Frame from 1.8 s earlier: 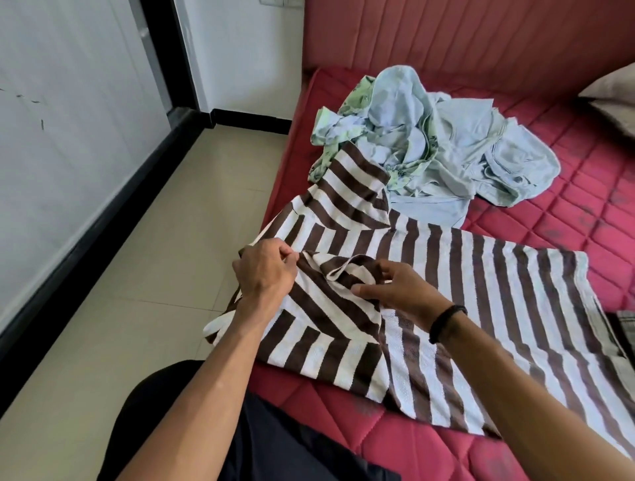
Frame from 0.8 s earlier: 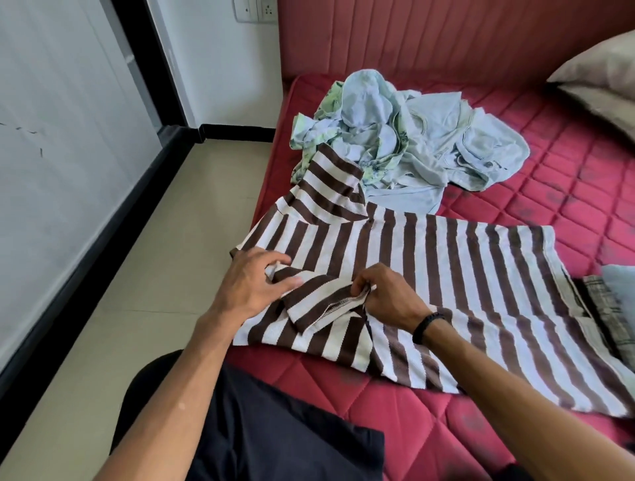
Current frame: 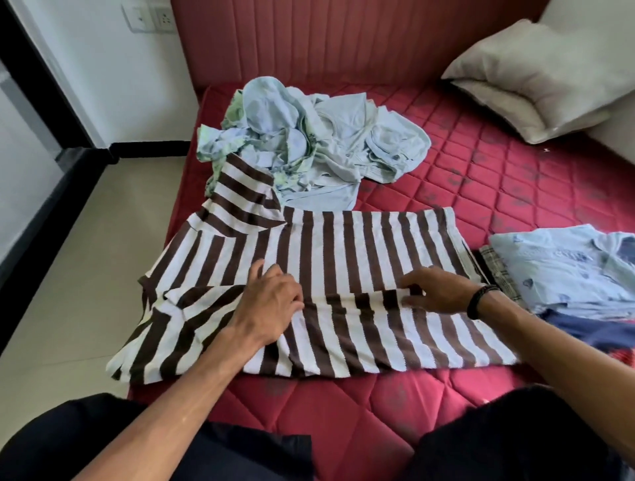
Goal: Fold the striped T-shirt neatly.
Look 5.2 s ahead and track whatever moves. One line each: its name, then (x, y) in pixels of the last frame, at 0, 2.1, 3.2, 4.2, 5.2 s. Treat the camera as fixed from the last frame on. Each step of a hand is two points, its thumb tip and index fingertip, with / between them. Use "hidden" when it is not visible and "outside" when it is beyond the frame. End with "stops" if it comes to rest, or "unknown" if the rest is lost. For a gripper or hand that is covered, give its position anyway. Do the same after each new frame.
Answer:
brown and white striped T-shirt: (313, 283) (322, 326) (326, 324) (335, 327) (308, 324)
left hand: (308, 303)/(302, 301) (135, 316)/(131, 314) (177, 332)/(140, 357) (144, 310)/(142, 296) (413, 343)/(399, 315)
right hand: (403, 300)/(402, 299) (504, 335)/(509, 329) (252, 339)/(272, 344) (323, 292)/(325, 286) (462, 319)/(491, 309)

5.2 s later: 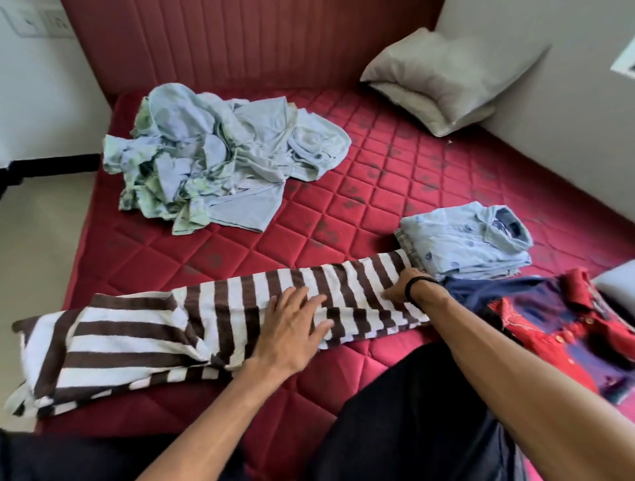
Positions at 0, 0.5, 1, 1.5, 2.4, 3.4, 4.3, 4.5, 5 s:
brown and white striped T-shirt: (238, 322) (230, 323) (191, 331) (198, 330) (216, 316) (216, 324) (236, 338) stops
left hand: (330, 322)/(321, 300) (330, 296)/(326, 285) (247, 306)/(246, 307) (279, 328)/(258, 301) (172, 310)/(179, 303) (164, 290)/(227, 291) (187, 335)/(182, 342) (177, 345)/(175, 352) (182, 311)/(183, 315)
right hand: (380, 296)/(406, 283) (374, 272)/(382, 262) (269, 306)/(272, 279) (296, 314)/(316, 307) (219, 328)/(226, 292) (224, 321)/(230, 296) (277, 339)/(299, 346) (280, 338)/(289, 353) (286, 332)/(299, 344)

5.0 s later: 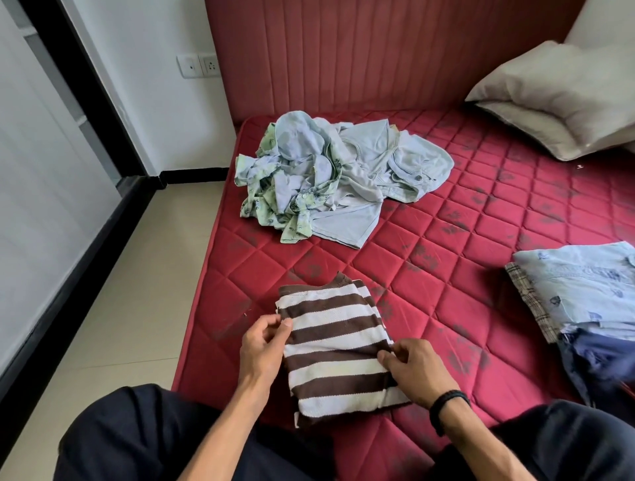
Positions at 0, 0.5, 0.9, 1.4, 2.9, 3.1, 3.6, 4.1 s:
brown and white striped T-shirt: (337, 349) (338, 347) (363, 345) (583, 283) outside outside hidden hidden
left hand: (291, 314)/(290, 318) (300, 330)/(272, 332) (317, 324)/(325, 333) (524, 239)/(525, 265) unknown
right hand: (382, 354)/(396, 370) (364, 318)/(388, 315) (413, 306)/(410, 327) outside outside (634, 355)/outside (394, 279)/(407, 260) (416, 216)/(405, 196)

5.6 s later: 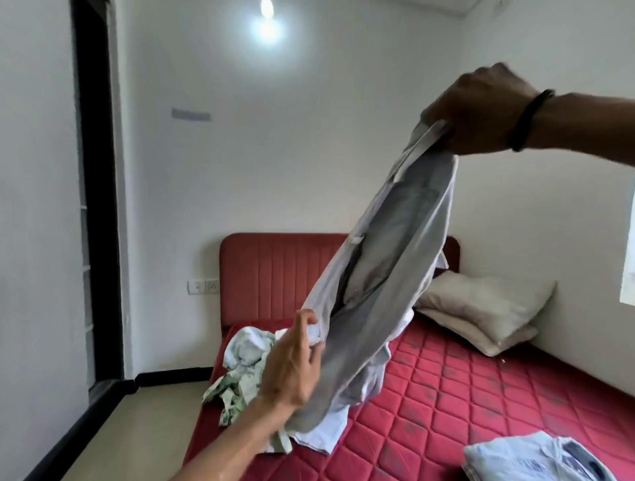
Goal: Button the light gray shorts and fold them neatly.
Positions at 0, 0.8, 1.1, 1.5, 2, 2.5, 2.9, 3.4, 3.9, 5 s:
light gray denim pants: (377, 278) (311, 257) (301, 287) (325, 359) outside outside outside stops
left hand: (330, 346)/(318, 320) (198, 135)/(198, 125) (209, 205)/(207, 206) (196, 346)/(204, 332) outside outside outside outside outside outside
right hand: (431, 140)/(453, 135) (450, 162)/(464, 152) (396, 205)/(399, 211) (429, 354)/(425, 339) outside outside outside outside outside outside

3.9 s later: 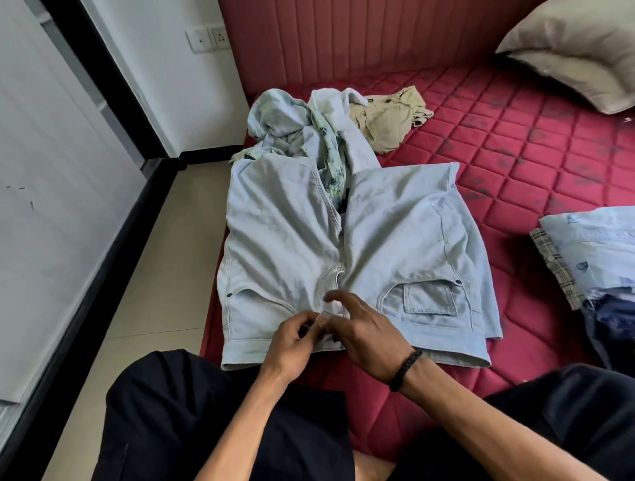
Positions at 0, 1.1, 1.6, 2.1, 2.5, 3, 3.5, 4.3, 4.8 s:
left hand: (326, 317)/(333, 325) (330, 323)/(341, 312) (331, 324)/(339, 313) (332, 327)/(337, 321) (327, 316)/(326, 325) (338, 263)/(330, 264) (342, 261)/(327, 265) (358, 283)/(335, 272) (265, 337)/(276, 320)
right hand: (340, 331)/(326, 323) (351, 327)/(344, 326) (353, 327)/(343, 324) (356, 333)/(349, 331) (342, 324)/(349, 326) (340, 272)/(341, 276) (339, 277)/(334, 275) (384, 378)/(355, 331) (428, 396)/(419, 345)

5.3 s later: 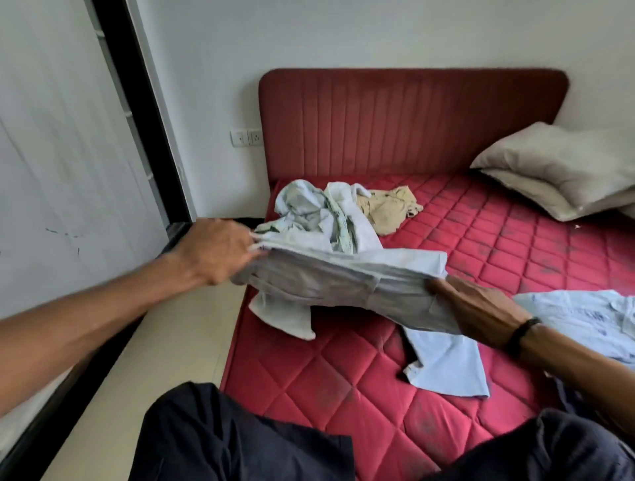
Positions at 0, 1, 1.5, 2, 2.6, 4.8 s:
light gray denim pants: (352, 283) outside outside outside outside (581, 307)
left hand: (271, 249)/(243, 257) outside unknown
right hand: (462, 319)/(436, 287) outside unknown

